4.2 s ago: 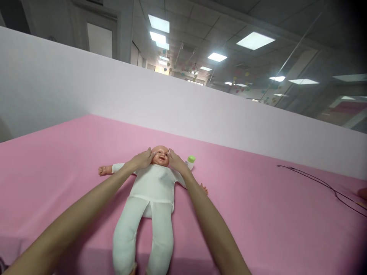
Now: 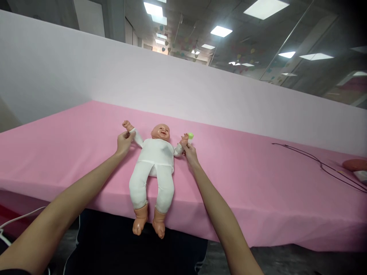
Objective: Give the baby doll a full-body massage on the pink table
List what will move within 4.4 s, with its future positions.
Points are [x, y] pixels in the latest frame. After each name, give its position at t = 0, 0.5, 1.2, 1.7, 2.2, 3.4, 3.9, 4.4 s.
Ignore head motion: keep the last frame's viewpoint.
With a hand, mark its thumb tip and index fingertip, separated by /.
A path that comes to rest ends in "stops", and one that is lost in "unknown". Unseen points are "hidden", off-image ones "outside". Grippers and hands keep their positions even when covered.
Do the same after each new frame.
left hand: [137, 132]/[135, 136] [151, 150]/[151, 143] [150, 150]/[151, 144] [137, 131]/[134, 134] [144, 136]/[143, 135] [127, 134]/[118, 127] [124, 137]/[122, 135] [156, 127]/[158, 122]
right hand: [181, 141]/[179, 142] [167, 160]/[164, 152] [167, 162]/[164, 153] [180, 142]/[178, 140] [172, 148]/[171, 147] [192, 142]/[199, 139] [191, 150]/[192, 149] [180, 136]/[176, 135]

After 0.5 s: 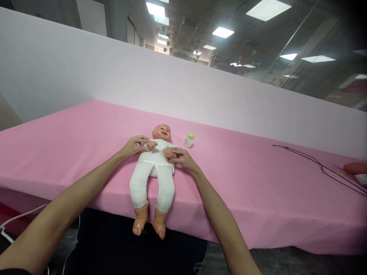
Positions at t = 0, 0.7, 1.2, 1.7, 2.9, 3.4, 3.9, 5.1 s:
left hand: [152, 150]/[152, 144] [151, 151]/[152, 144] [138, 131]/[135, 134] [145, 136]/[144, 135] [128, 134]/[120, 127] [125, 137]/[123, 135] [157, 127]/[159, 122] [187, 124]/[191, 132]
right hand: [168, 161]/[165, 152] [168, 162]/[165, 154] [181, 143]/[179, 141] [173, 149]/[172, 148] [193, 143]/[200, 140] [192, 151]/[193, 150] [181, 136]/[177, 135] [190, 137]/[190, 131]

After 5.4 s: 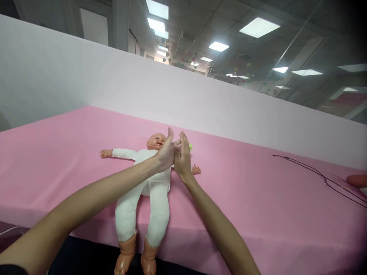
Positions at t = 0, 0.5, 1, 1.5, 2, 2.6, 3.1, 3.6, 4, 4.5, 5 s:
right hand: [172, 148]/[176, 131] [169, 153]/[174, 144] [167, 161]/[172, 155] [195, 165]/[195, 172] [183, 158]/[188, 156] [173, 153]/[173, 150] [174, 164]/[172, 157] [172, 158]/[172, 153] [171, 164]/[172, 156] [172, 162]/[172, 159] [172, 161]/[173, 159]

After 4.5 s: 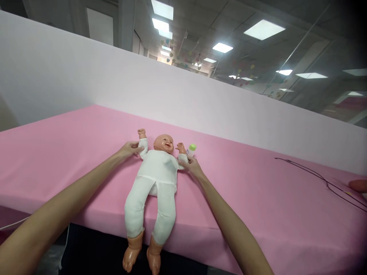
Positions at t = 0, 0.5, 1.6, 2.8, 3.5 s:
left hand: [146, 149]/[144, 150] [145, 152]/[146, 151] [150, 147]/[146, 151] [125, 145]/[121, 141] [210, 156]/[209, 152]
right hand: [178, 162]/[178, 160] [178, 161]/[179, 160] [176, 159]/[176, 160] [198, 160]/[200, 164] [200, 149]/[205, 141]

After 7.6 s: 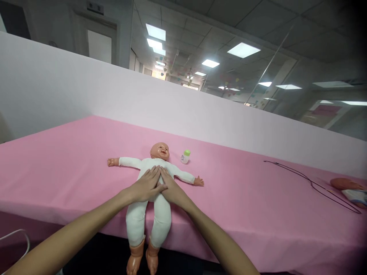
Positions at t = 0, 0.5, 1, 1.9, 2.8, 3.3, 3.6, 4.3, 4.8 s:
left hand: [166, 184]/[163, 169] [147, 175]/[143, 166] [148, 257]/[151, 254] [121, 229]/[131, 221] [121, 218]/[125, 215] [124, 213]/[127, 207] [110, 238]/[109, 243] [91, 238]/[101, 229] [144, 169]/[145, 170]
right hand: [155, 181]/[157, 166] [170, 173]/[170, 169] [196, 173]/[196, 177] [198, 163]/[197, 164] [189, 156]/[188, 160] [189, 155]/[188, 160] [191, 158]/[193, 163] [194, 157]/[197, 163] [170, 168]/[169, 174]

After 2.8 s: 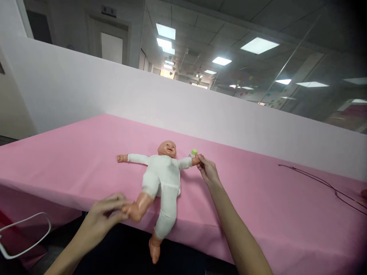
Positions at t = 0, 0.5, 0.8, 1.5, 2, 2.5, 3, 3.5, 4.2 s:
left hand: [130, 209]/[134, 207] [133, 205]/[136, 200] [120, 227]/[119, 232] [103, 225]/[112, 219] [152, 165]/[152, 166] [110, 229]/[116, 220] [154, 171]/[155, 169] [122, 217]/[125, 219] unknown
right hand: [196, 154]/[196, 159] [196, 154]/[195, 159] [199, 157]/[200, 162] [202, 156]/[204, 163] [177, 165]/[176, 171] [204, 161]/[205, 166] [179, 166]/[176, 170] [199, 158]/[200, 163] [204, 159]/[204, 161]

